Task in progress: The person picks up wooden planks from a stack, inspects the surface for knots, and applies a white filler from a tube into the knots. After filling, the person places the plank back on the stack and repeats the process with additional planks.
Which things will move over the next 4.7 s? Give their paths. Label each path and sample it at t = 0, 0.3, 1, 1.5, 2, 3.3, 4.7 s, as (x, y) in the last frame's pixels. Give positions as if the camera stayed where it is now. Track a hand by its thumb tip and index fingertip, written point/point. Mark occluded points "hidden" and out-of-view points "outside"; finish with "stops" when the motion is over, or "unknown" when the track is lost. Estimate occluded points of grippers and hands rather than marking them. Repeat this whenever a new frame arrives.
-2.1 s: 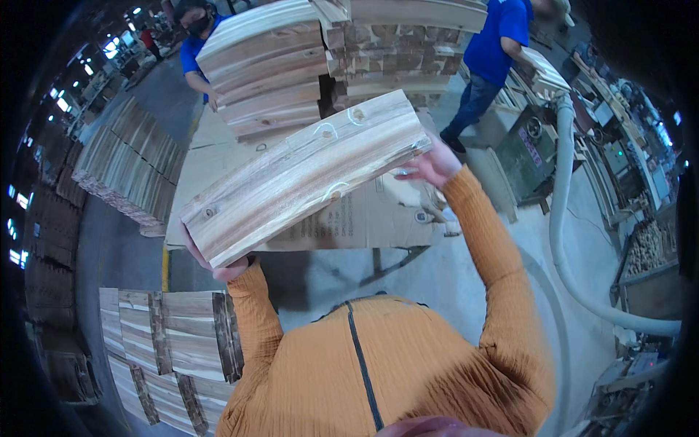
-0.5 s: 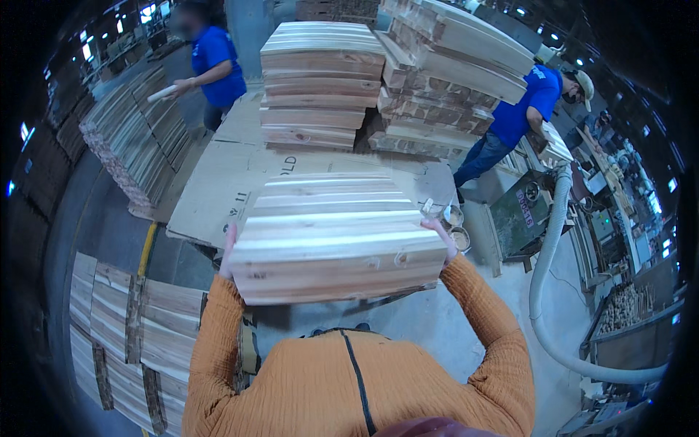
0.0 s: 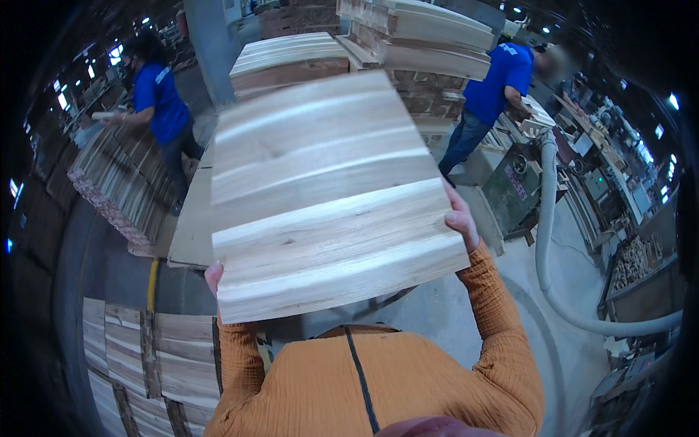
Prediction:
bundle of wooden planks with circled knots: (333, 202) (369, 109) outside (446, 3) (423, 1) hidden hidden
bundle of wooden planks with cracked edge: (289, 60) (289, 60) (289, 60) (289, 60) (289, 60) (262, 62) (351, 240)
left hand: (214, 263)/(238, 237) (195, 162)/(229, 129) outside outside (305, 29)/(292, 29) (209, 87)/(220, 90) (216, 285)/(244, 271)
right hand: (449, 213)/(427, 174) (518, 154)/(493, 101) outside outside outside (318, 67)/(330, 61) (432, 212)/(414, 210)

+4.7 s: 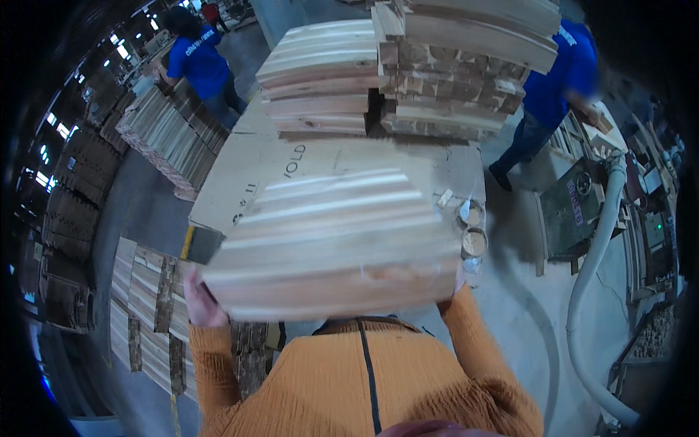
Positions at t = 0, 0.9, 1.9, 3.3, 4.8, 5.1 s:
bundle of wooden planks with cracked edge: (333, 246) (341, 152) (323, 169) (298, 173) (317, 177) (306, 169)
left hand: (191, 265)/(223, 253) (234, 192)/(210, 167) (243, 216)/(201, 177) (241, 194)/(199, 163) (222, 205)/(213, 171) (211, 195)/(201, 150)
right hand: (442, 233)/(423, 224) (504, 215)/(501, 211) (471, 249)/(473, 244) (393, 81)/(395, 79) (387, 92)/(391, 90) (380, 88)/(383, 84)

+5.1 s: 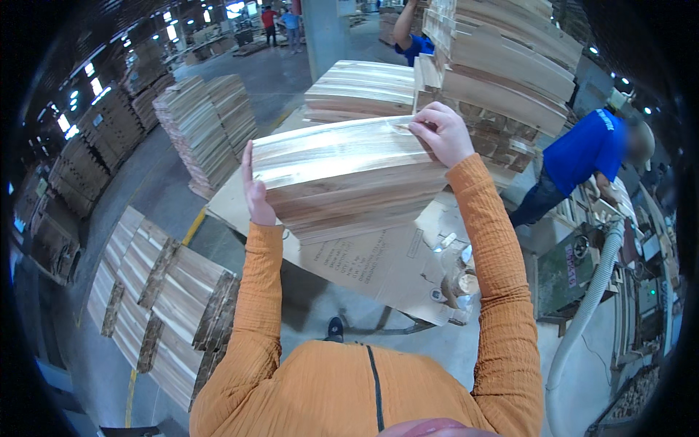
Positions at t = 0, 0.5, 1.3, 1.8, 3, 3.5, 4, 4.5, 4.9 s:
right hand: (413, 126)/(416, 124) (402, 141)/(403, 119) (398, 153)/(402, 128) (424, 147)/(408, 128) (414, 158)/(409, 135) (409, 155)/(408, 130) (421, 154)/(423, 127) (427, 154)/(427, 130) (534, 259)/(523, 270)

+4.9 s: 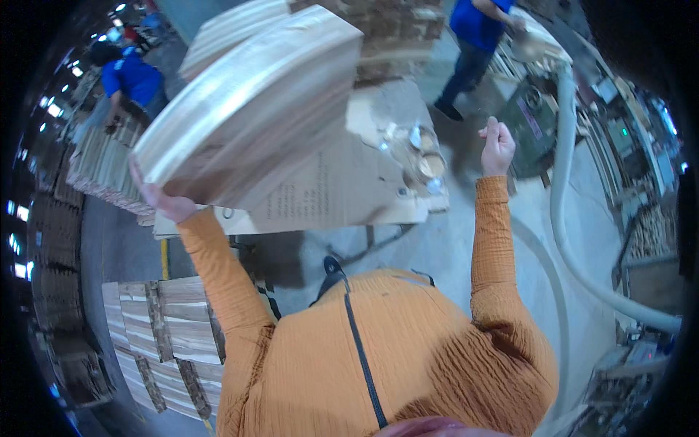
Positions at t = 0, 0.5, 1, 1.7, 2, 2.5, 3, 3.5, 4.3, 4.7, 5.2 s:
bundle of wooden planks with cracked edge: (257, 115) (252, 113) (249, 110) (241, 116) stops
small white glue bottle: (434, 188) (435, 186) (438, 92) (295, 1) (298, 4) (295, 6) (298, 8) (303, 6) (314, 5) (322, 3) (328, 2)
right hand: (491, 120)/(484, 135) (426, 191)/(434, 187) (436, 102)/(434, 98) outside/(307, 0) outside/(309, 3) outside/(307, 7) outside/(308, 8) outside/(311, 6) outside/(319, 3) outside/(325, 2) outside

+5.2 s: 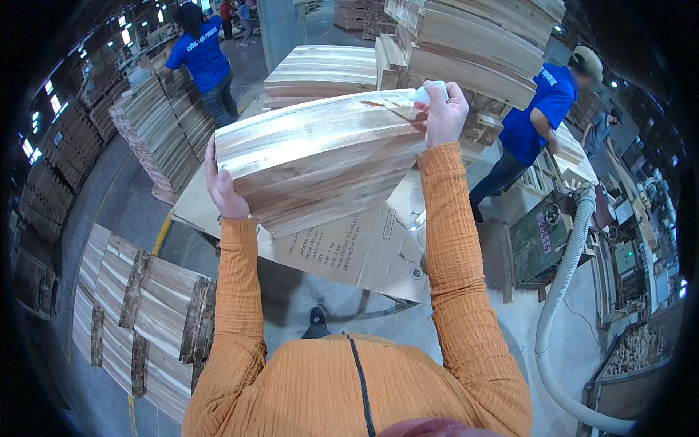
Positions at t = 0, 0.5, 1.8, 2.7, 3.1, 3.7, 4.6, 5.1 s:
bundle of wooden planks with cracked edge: (319, 160) (321, 155) (328, 151) (331, 149) (317, 155) (321, 156) stops
small white glue bottle: (429, 94) (461, 183) (386, 257) stops
left hand: (222, 168)/(216, 135) (221, 160)/(217, 129) (206, 163)/(212, 132) (218, 159)/(219, 129) (215, 165)/(211, 135) (217, 160)/(216, 131) (225, 162)/(219, 133) (226, 160)/(220, 131)
right hand: (429, 80)/(430, 90) (465, 189)/(460, 187) (448, 234)/(457, 228) (447, 240)/(456, 230) (440, 235)/(448, 226) (445, 228)/(452, 218) (397, 97)/(399, 94) (410, 100)/(398, 91)

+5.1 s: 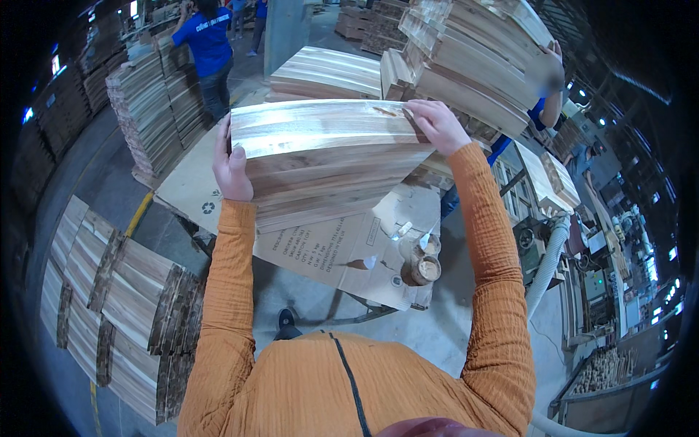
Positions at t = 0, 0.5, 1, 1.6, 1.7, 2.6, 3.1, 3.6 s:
right hand: (416, 116)/(406, 105) (408, 126)/(403, 107) (413, 131)/(409, 113) (403, 119)/(392, 103) (404, 119)/(393, 103) (408, 128)/(398, 106) (419, 130)/(412, 110) (412, 126)/(403, 109)

